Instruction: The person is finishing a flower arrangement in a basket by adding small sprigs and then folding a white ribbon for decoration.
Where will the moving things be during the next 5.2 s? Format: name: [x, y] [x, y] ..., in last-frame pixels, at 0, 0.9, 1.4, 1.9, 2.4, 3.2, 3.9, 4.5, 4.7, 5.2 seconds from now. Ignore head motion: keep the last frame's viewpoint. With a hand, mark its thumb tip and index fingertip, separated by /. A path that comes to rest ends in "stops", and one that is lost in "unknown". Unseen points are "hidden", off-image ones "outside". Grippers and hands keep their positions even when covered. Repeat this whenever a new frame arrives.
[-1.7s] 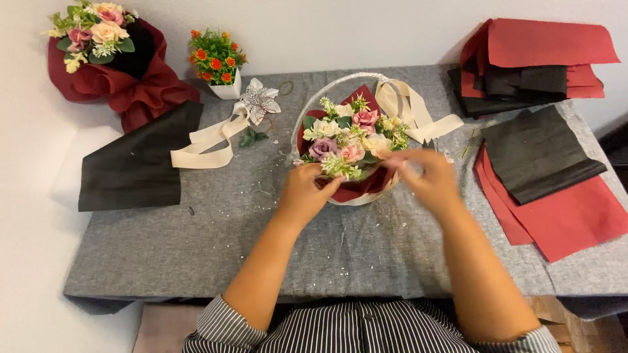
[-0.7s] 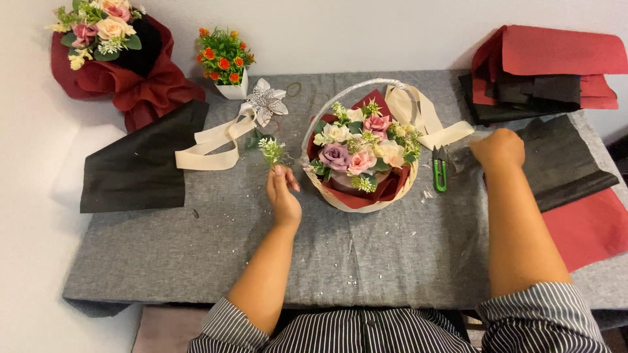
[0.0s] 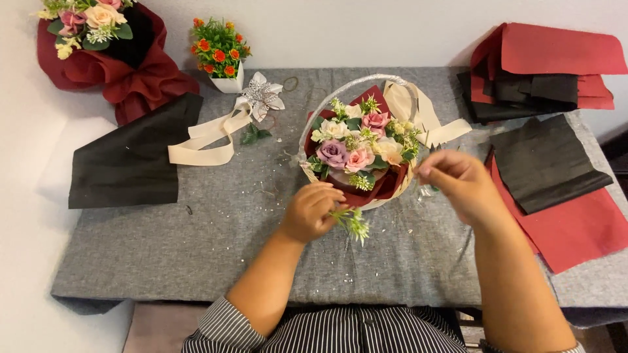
small green and white sprig: [353, 223] [370, 215] [355, 192] [364, 161] [361, 152] [355, 150] [354, 151] [356, 149] [356, 147] [359, 153]
thin green stem: [419, 176] hidden hidden [398, 168] [375, 179] hidden hidden hidden hidden hidden
left hand: [346, 206]/[331, 213] [357, 210]/[339, 212] [346, 196]/[329, 207] [355, 201]/[345, 180] [355, 203]/[345, 176] [353, 204]/[334, 176] [353, 204]/[334, 175] [354, 204]/[335, 176] [353, 206]/[335, 177] [355, 212]/[339, 183]
right hand: [421, 172]/[418, 166] [367, 163]/[368, 159] [369, 147]/[362, 144] [401, 164]/[393, 150] [370, 185]/[371, 177] [364, 175]/[369, 177] [358, 184]/[361, 184] [356, 186]/[366, 189] [360, 181]/[373, 185] [359, 188]/[374, 192]

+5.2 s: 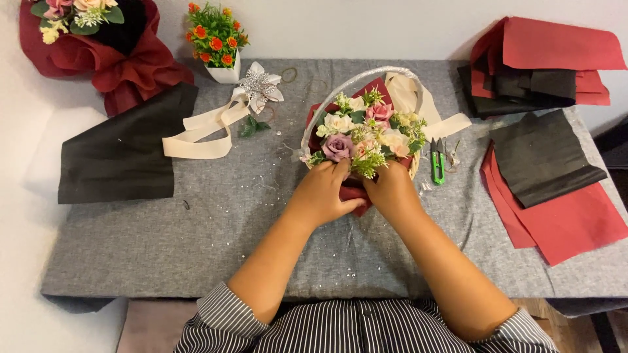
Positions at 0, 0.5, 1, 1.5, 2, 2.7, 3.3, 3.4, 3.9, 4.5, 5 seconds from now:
small green and white sprig: [366, 147] [365, 147] [364, 148] [366, 146] [365, 146] [366, 150] [363, 152] [362, 154] [396, 175] [403, 154] [386, 156]
left hand: [361, 207]/[346, 177] [362, 208]/[344, 180] [363, 209]/[343, 179] [363, 208]/[343, 178] [363, 206]/[345, 173] [363, 207]/[344, 175] [340, 173]/[347, 184] [345, 175]/[350, 195] [374, 196]/[376, 210] [360, 185]/[361, 182] [362, 200]/[362, 173]
right hand: [363, 182]/[378, 186] [366, 179]/[378, 184] [368, 182]/[376, 180] [369, 177]/[381, 179] [364, 180]/[376, 184] [367, 183]/[372, 177] [462, 162]/[477, 156] [465, 155]/[478, 147] [381, 205]/[389, 201] [384, 173]/[390, 169] [387, 173]/[396, 180]

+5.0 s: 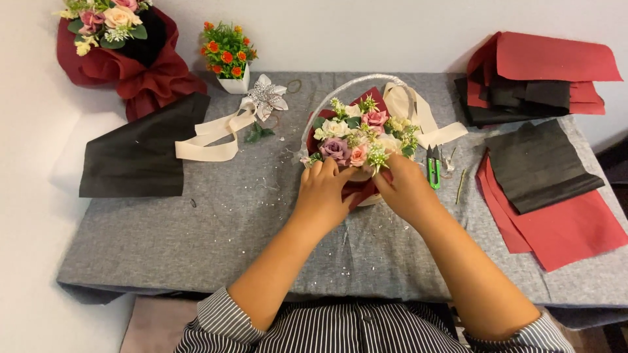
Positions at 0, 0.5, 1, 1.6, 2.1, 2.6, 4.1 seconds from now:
small green and white sprig: [378, 159] [364, 180] [365, 167] [358, 169] [359, 169] [359, 180] [357, 170]
left hand: [355, 199]/[355, 174] [352, 198]/[367, 162] [350, 210]/[353, 162] [345, 203]/[337, 176] [343, 206]/[341, 187] stops
right hand: [379, 175]/[388, 181] [362, 193]/[370, 178] [369, 175]/[376, 184] [359, 177]/[363, 178] [358, 179]/[363, 183] [364, 186]/[354, 181] [362, 183]/[366, 182]

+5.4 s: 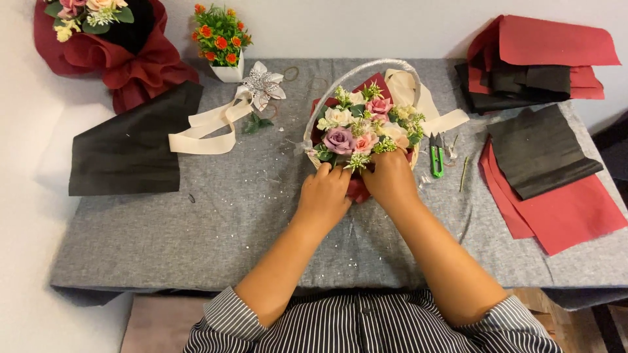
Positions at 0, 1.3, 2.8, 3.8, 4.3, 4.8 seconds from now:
left hand: [343, 197]/[346, 176] [343, 196]/[345, 180] [349, 168]/[353, 168] [343, 171]/[345, 168] [349, 168]/[350, 171] [348, 164]/[347, 169]

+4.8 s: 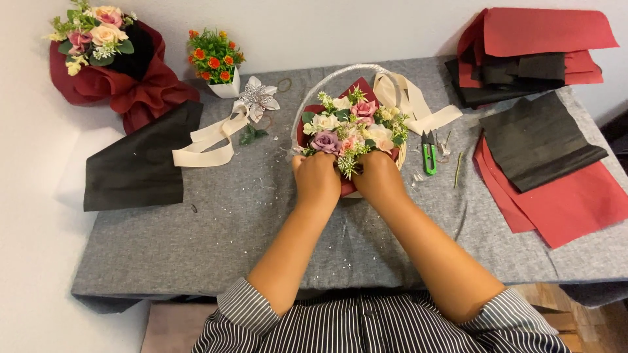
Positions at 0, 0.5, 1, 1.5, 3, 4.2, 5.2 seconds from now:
white wicker flower basket: [351, 144] [351, 144] [351, 144] [351, 144] [348, 124] [365, 110] [363, 114]
small green and white sprig: [348, 164] [379, 73] stops
left hand: [335, 168]/[335, 172] [323, 168]/[327, 165] [341, 191]/[345, 183] [333, 177]/[340, 172] [287, 131]/[297, 122] [307, 128]/[292, 116] [360, 166]/[355, 164]
right hand: [355, 176]/[363, 177] [379, 172]/[369, 162] [370, 187]/[373, 164] [376, 185]/[381, 162] [395, 119]/[393, 116] [410, 113]/[418, 95] [412, 118]/[416, 104]

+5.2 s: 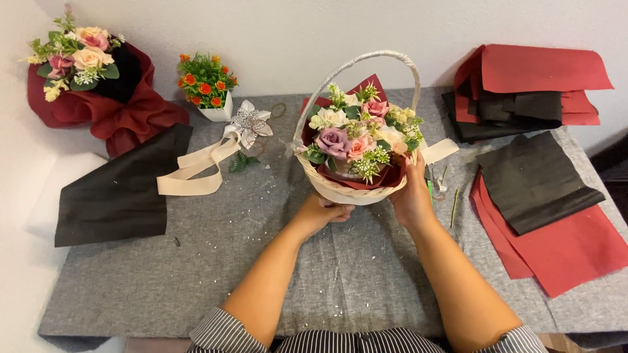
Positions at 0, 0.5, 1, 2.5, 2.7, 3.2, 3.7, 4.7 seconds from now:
white wicker flower basket: [358, 149] [373, 139] [377, 138] [380, 138] [388, 133] [379, 138] [368, 143] [356, 150]
left hand: [354, 207]/[349, 202] [301, 174]/[303, 166] [292, 175]/[291, 153] [314, 183]/[318, 186] [282, 172]/[289, 171] [281, 173]/[259, 137] [290, 177]/[293, 192] [294, 162]/[306, 158]
right hand: [409, 159]/[413, 143] [422, 155]/[424, 142] [430, 151]/[406, 143] [430, 152]/[431, 141] [439, 149]/[434, 141] [431, 150]/[421, 141] [419, 158]/[417, 146] [405, 163]/[403, 150]

